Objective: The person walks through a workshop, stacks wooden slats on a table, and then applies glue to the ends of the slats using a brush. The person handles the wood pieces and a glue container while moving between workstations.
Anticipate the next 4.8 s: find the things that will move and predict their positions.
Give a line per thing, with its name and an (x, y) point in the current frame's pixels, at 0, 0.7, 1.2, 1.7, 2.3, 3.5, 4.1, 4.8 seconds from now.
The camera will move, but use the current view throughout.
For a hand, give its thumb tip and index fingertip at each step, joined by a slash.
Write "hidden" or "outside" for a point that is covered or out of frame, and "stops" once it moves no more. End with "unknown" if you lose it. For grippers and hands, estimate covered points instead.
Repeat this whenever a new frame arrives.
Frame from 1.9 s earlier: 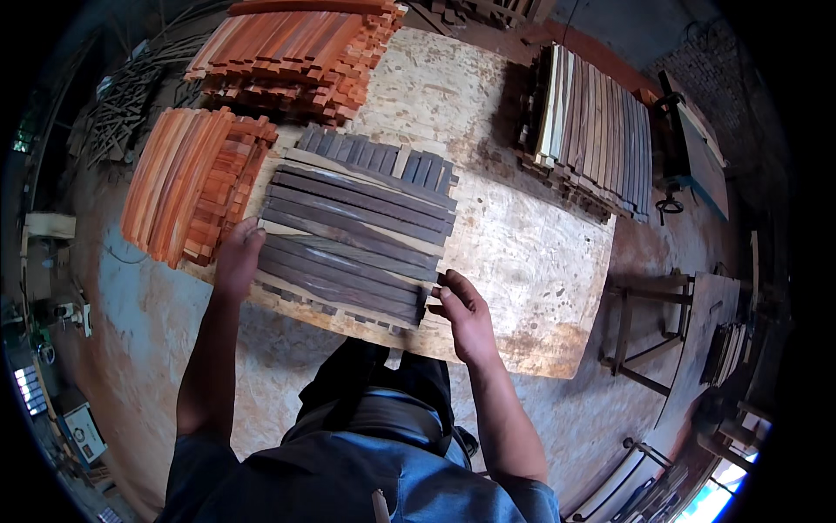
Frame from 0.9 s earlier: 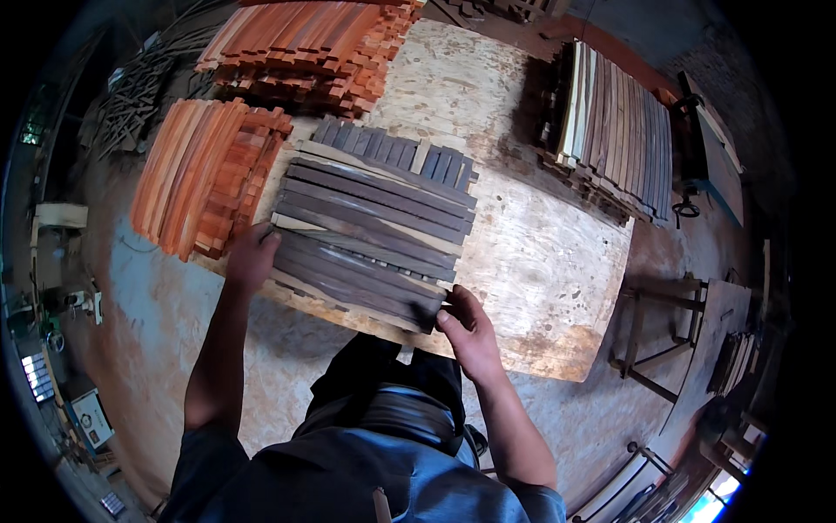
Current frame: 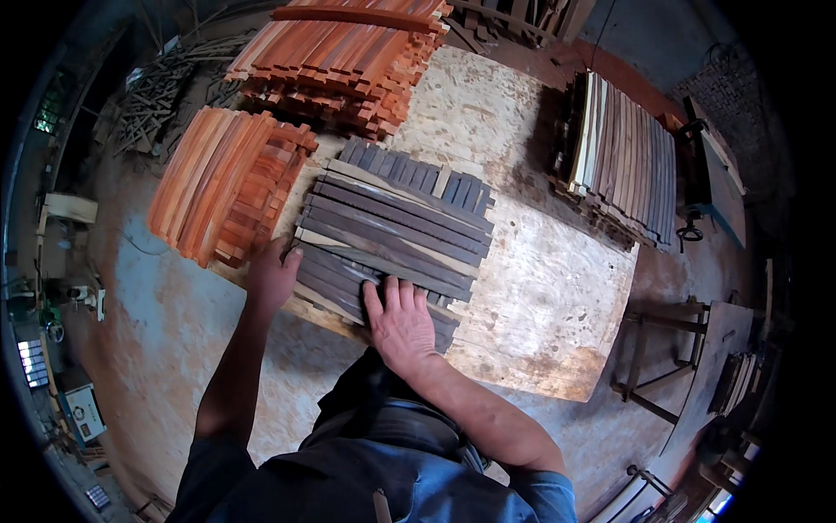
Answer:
bundle of dark wooden slats: (366, 294) (507, 362) (542, 353) (562, 326) (555, 310) (551, 330) stops
bundle of dark wooden slats: (388, 254) (398, 255) (411, 269) (520, 308) (534, 301) (545, 309) stops
bundle of dark wooden slats: (405, 212) (405, 212) (405, 212) (405, 212) (405, 212) (394, 238) (446, 274) (530, 319)
thin pair of dark wooden slats: hidden hidden hidden (467, 280) (467, 280) (465, 261) (500, 304) (558, 344)
left hand: (296, 251)/(287, 242) (359, 267)/(369, 223) (357, 289)/(370, 233) (503, 343)/(480, 312) (519, 342)/(501, 301) (375, 273)/(357, 247) (444, 319)/(423, 301) (519, 350)/(499, 328)
right hand: (380, 312)/(376, 279) (505, 417)/(538, 379) (527, 390)/(557, 371) (543, 354)/(570, 344) (529, 340)/(566, 329) (427, 308)/(450, 296) (471, 341)/(461, 332) (502, 375)/(505, 367)

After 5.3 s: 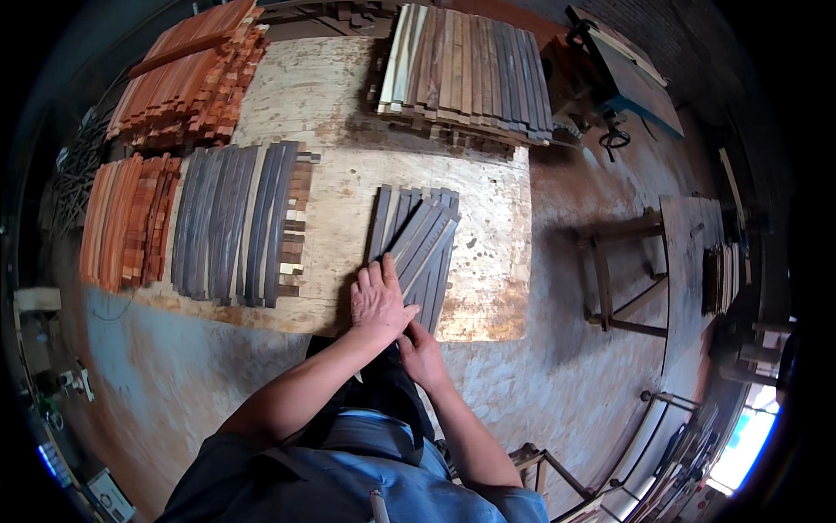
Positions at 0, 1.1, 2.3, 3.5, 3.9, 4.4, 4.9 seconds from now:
thin pair of dark wooden slats: (426, 261) (411, 244) hidden hidden hidden hidden hidden
small bundle of dark wooden slats: (268, 225) (268, 225) (268, 225) (280, 202) (292, 200) (449, 258) (439, 253)
left hand: (413, 306)/(385, 256) (407, 283)/(377, 245) (246, 312)/(257, 312) (293, 316)/(293, 315) (306, 318)/(310, 317) (288, 323)/(291, 318) (264, 328)/(267, 323)
right hand: (398, 334)/(398, 321) (440, 331)/(439, 325) (328, 309)/(337, 285) (271, 245)/(303, 201) (284, 238)/(314, 198) (431, 287)/(471, 266) (428, 280)/(468, 257)

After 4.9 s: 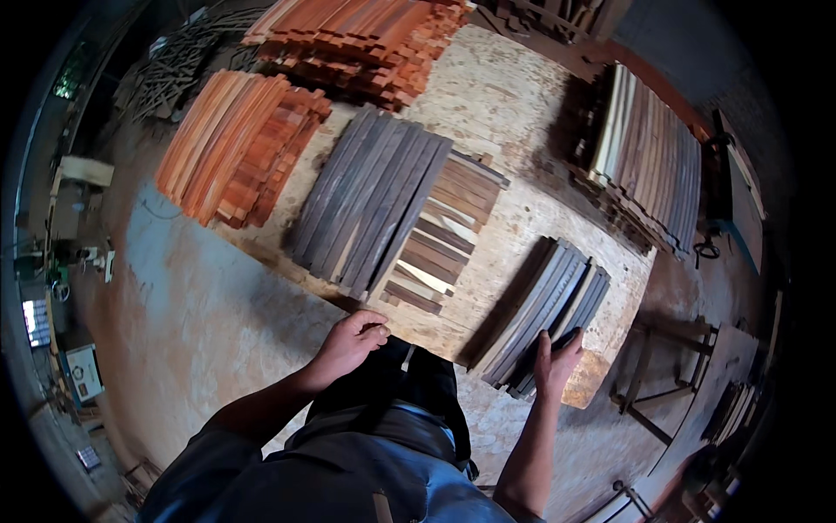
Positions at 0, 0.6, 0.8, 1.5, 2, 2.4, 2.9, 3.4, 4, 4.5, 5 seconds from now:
stack of dark wooden slats: (368, 203) (368, 203) (371, 200) (372, 206) (370, 200) (375, 200) (376, 198) (375, 198) (383, 205) (398, 220) (403, 230)
left hand: (382, 329)/(384, 323) (335, 281)/(346, 283) (339, 281)/(346, 282) (332, 298)/(327, 290) (340, 285)/(302, 245) (341, 275)/(306, 227) (343, 269)/(308, 226) (347, 268)/(311, 233) (352, 265)/(321, 237) (369, 275)/(350, 249) (374, 283)/(356, 256)
right hand: (546, 336)/(584, 329) (553, 323)/(585, 308) (497, 315)/(527, 288) (404, 294)/(429, 260) (402, 296)/(427, 265) (396, 298)/(418, 274) (393, 293)/(422, 261) (396, 290)/(425, 258) (398, 276)/(426, 256) (433, 271)/(453, 255) (442, 271)/(456, 259)

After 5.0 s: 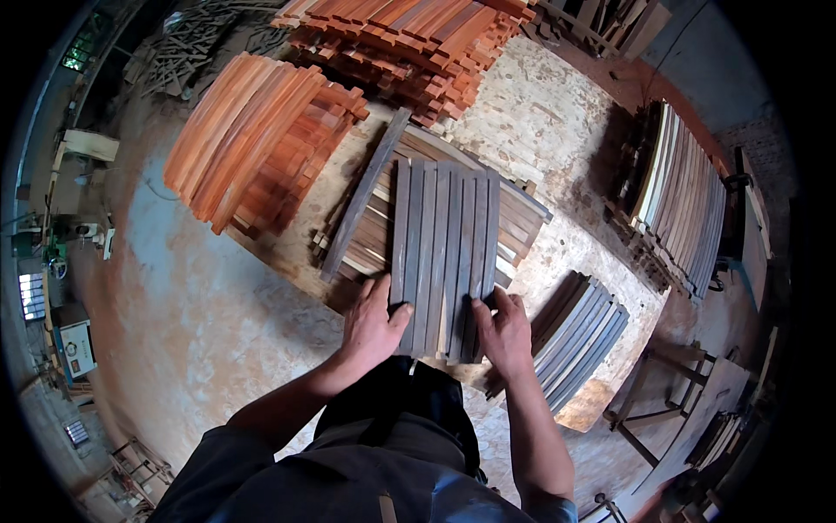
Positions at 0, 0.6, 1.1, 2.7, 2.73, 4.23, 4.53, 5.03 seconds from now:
stack of dark wooden slats: (443, 259) (441, 283) (443, 294) (563, 365) (562, 365) (559, 355) stops
left hand: (404, 309)/(386, 277) (406, 325)/(392, 289) (409, 333)/(394, 295) (523, 390)/(525, 347) (522, 388)/(524, 344) (534, 368)/(527, 328) (530, 374)/(530, 329) (530, 359)/(527, 329)
right hand: (478, 304)/(491, 290) (475, 327)/(494, 305) (479, 337)/(495, 314) (552, 411)/(568, 391) (553, 408)/(568, 388) (572, 409)/(568, 380) (582, 407)/(577, 376) (586, 407)/(579, 376)

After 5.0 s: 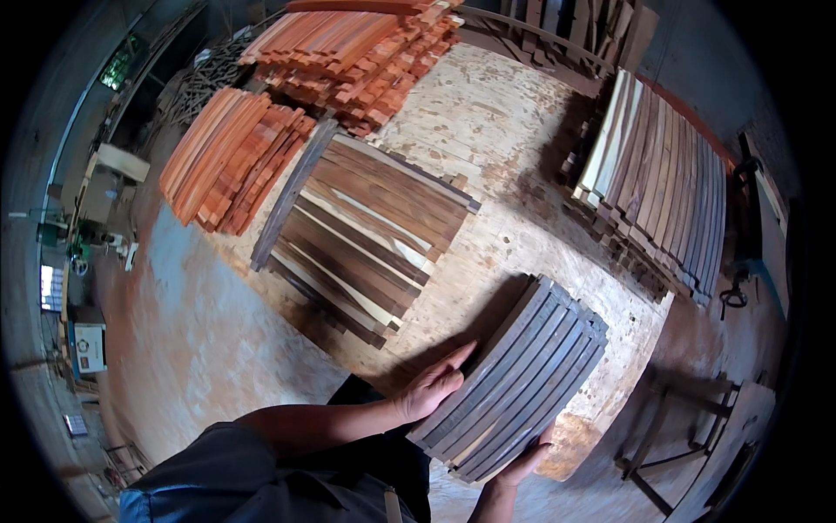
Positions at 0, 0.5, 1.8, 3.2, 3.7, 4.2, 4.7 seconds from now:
stack of dark wooden slats: (515, 379) (525, 382) (159, 331) (123, 459) (125, 479) (134, 501) outside
left hand: (464, 375)/(471, 343) (497, 348)/(498, 364) (130, 351)/(153, 341) (127, 478)/(133, 475) (128, 492)/(132, 488) (136, 511)/(139, 508) outside
right hand: (553, 447)/(550, 409) (590, 409)/(566, 382) (166, 318)/(190, 298) (112, 440)/(123, 446) (112, 463)/(121, 466) (123, 488)/(131, 492) outside

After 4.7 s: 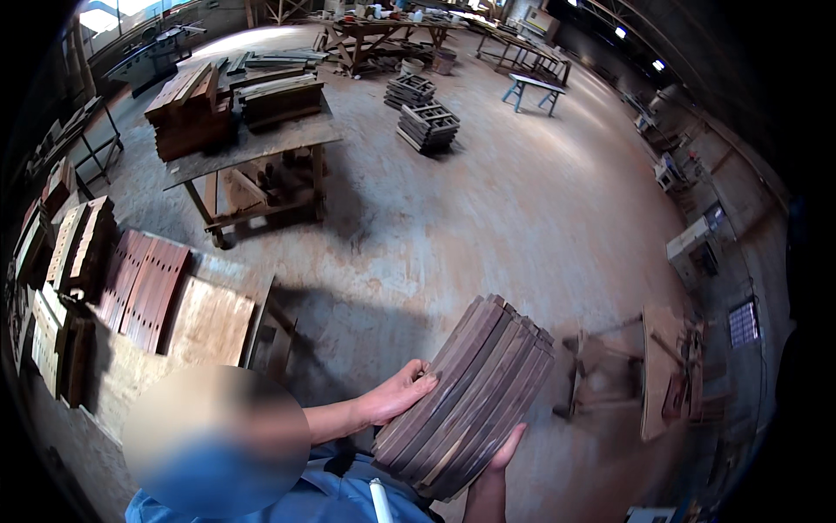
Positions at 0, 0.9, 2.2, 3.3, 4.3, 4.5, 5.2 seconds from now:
stack of dark wooden slats: (466, 396) (438, 100) (348, 31) (286, 32) (264, 78) (258, 89) (241, 108)
left hand: (435, 373)/(439, 375) (420, 84)/(419, 95) (336, 27)/(336, 35) (283, 31)/(283, 36) (267, 77)/(267, 81) (261, 89)/(261, 93) (254, 102)/(256, 110)
right hand: (525, 424)/(502, 398) (472, 103)/(454, 110) (362, 25)/(354, 34) (288, 25)/(288, 34) (259, 75)/(263, 81) (252, 87)/(256, 91) (241, 102)/(240, 106)

